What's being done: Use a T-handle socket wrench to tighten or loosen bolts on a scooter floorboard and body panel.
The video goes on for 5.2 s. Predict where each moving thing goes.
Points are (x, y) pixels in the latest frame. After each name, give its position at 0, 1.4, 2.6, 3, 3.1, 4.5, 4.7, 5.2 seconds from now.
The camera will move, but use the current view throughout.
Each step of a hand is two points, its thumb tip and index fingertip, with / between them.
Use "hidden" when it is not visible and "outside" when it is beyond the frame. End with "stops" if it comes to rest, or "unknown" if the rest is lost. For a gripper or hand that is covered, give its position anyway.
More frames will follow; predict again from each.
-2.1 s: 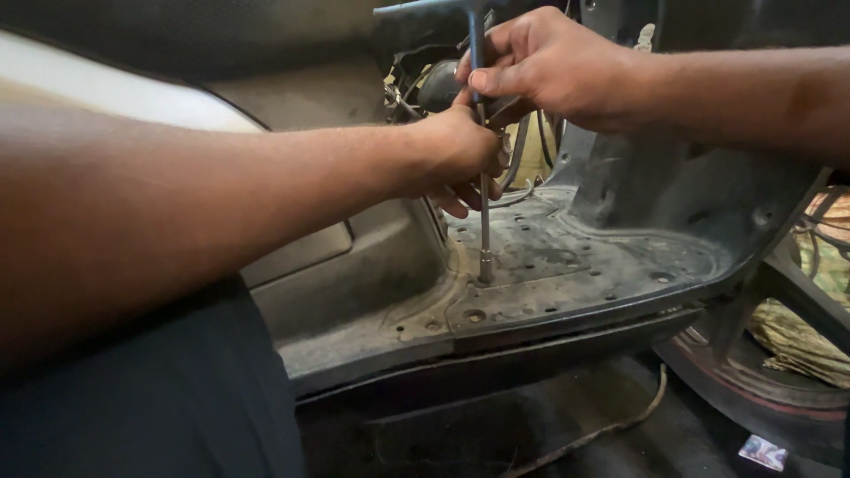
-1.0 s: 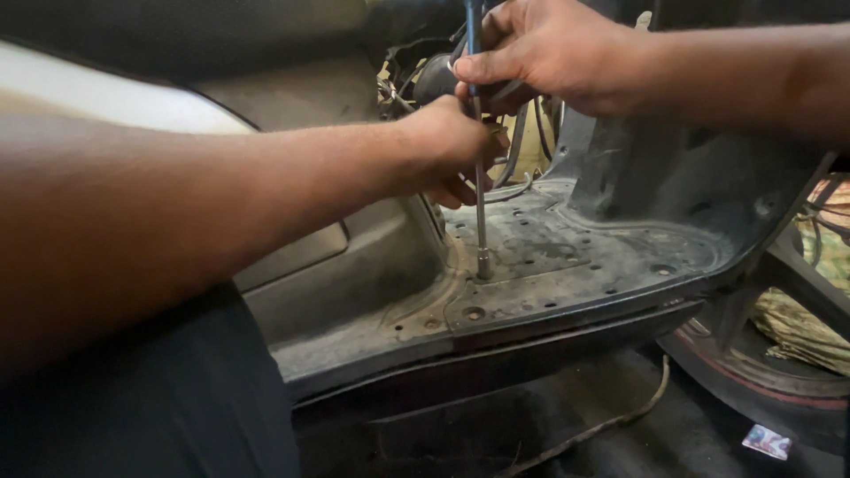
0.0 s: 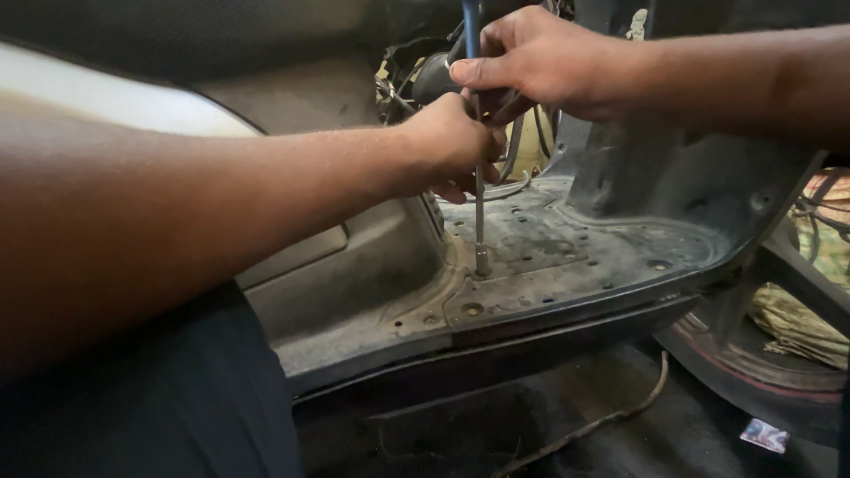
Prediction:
left hand: (504, 143)/(497, 141) (509, 124)/(505, 115) (494, 135)/(497, 105) (507, 135)/(495, 136) (496, 137)/(489, 126) (495, 141)/(479, 88) (508, 135)/(490, 132) (496, 132)/(497, 140)
right hand: (457, 71)/(462, 88) (462, 37)/(467, 73) (453, 67)/(464, 91) (454, 65)/(471, 86) (457, 64)/(465, 90) (473, 43)/(460, 66) (460, 51)/(464, 75) (461, 57)/(455, 83)

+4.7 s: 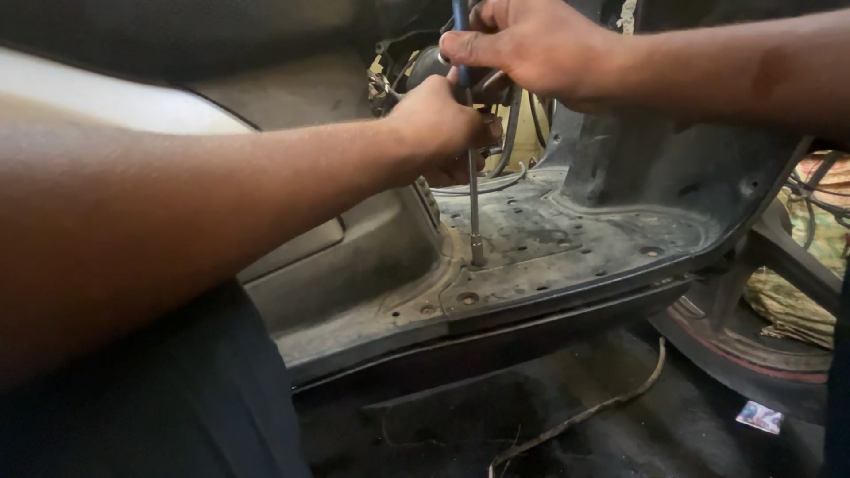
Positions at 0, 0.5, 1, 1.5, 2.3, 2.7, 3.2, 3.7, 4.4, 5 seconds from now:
left hand: (498, 125)/(481, 123) (487, 123)/(488, 131) (497, 121)/(488, 125) (504, 118)/(491, 123) (488, 117)/(491, 129) (496, 124)/(478, 108) (486, 131)/(473, 66) (488, 134)/(480, 132) (494, 139)/(485, 90) (504, 140)/(494, 126)
right hand: (448, 41)/(454, 65) (449, 47)/(444, 74) (446, 54)/(453, 81) (448, 59)/(469, 84) (454, 65)/(457, 86) (458, 51)/(458, 77) (459, 40)/(454, 60) (455, 44)/(445, 65) (453, 50)/(457, 75) (464, 48)/(456, 75)

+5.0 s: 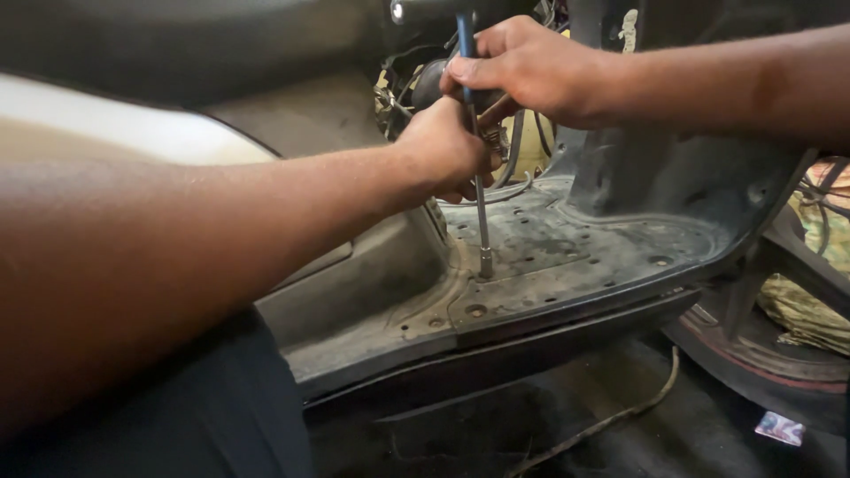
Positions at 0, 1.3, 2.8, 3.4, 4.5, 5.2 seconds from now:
left hand: (496, 155)/(486, 142) (486, 135)/(486, 127) (479, 138)/(472, 141) (483, 139)/(471, 133) stops

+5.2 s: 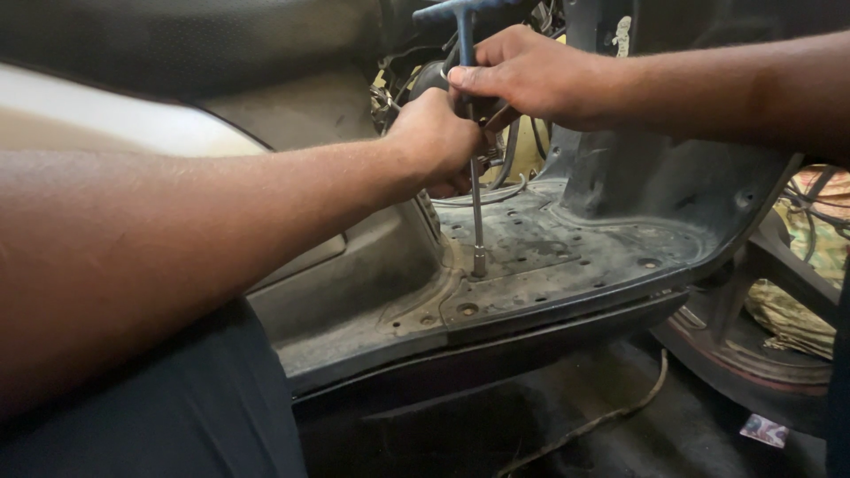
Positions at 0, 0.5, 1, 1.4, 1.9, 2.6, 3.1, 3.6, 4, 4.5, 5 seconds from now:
left hand: (490, 135)/(479, 136) (485, 134)/(486, 136) (489, 136)/(483, 136) (486, 137)/(483, 133) (484, 135)/(482, 132) (490, 139)/(478, 138) (486, 143)/(489, 147) (490, 149)/(483, 131) (489, 150)/(487, 160) (496, 135)/(483, 131) (488, 131)/(481, 129)
right hand: (454, 74)/(454, 97) (455, 75)/(452, 101) (454, 75)/(457, 102) (453, 79)/(455, 104) (452, 80)/(453, 105) (447, 81)/(454, 104) (455, 69)/(453, 93) (437, 80)/(462, 101) (459, 44)/(445, 66) (455, 54)/(454, 77) (454, 61)/(449, 82)

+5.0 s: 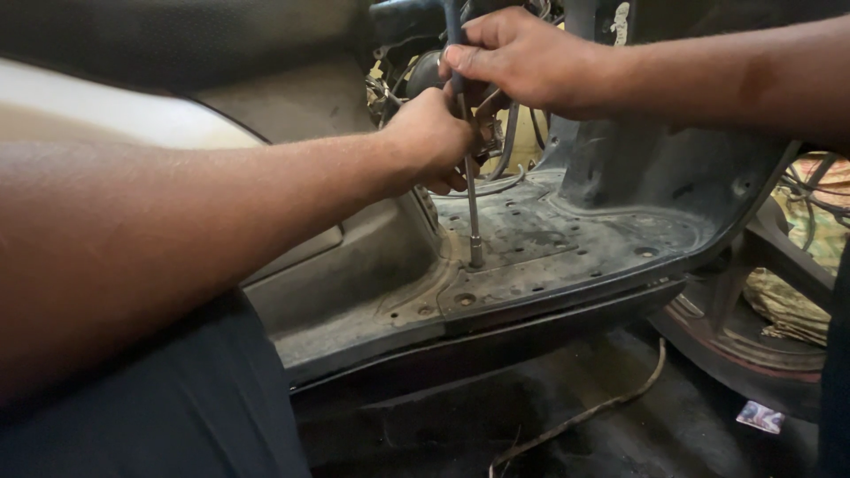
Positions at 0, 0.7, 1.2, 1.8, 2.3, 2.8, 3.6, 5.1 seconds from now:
left hand: (485, 127)/(478, 125) (489, 133)/(477, 133) (487, 132)/(475, 136) stops

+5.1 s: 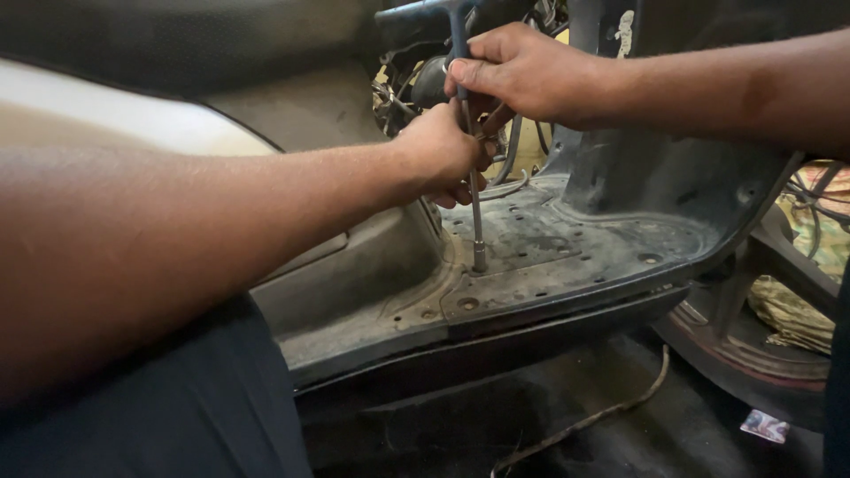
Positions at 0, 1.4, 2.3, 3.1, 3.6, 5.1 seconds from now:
blue T-handle socket wrench: (470, 135) (491, 134) (500, 141) (503, 142) (501, 141) (495, 147)
left hand: (491, 148)/(481, 145) (506, 146)/(504, 154) (515, 150)/(507, 174) (520, 147)/(512, 169) (521, 148)/(513, 167) (513, 141)/(511, 97)
right hand: (455, 69)/(454, 95) (470, 68)/(471, 92) (487, 80)/(482, 101) (479, 71)/(482, 101) (482, 65)/(485, 99) (501, 67)/(487, 83)

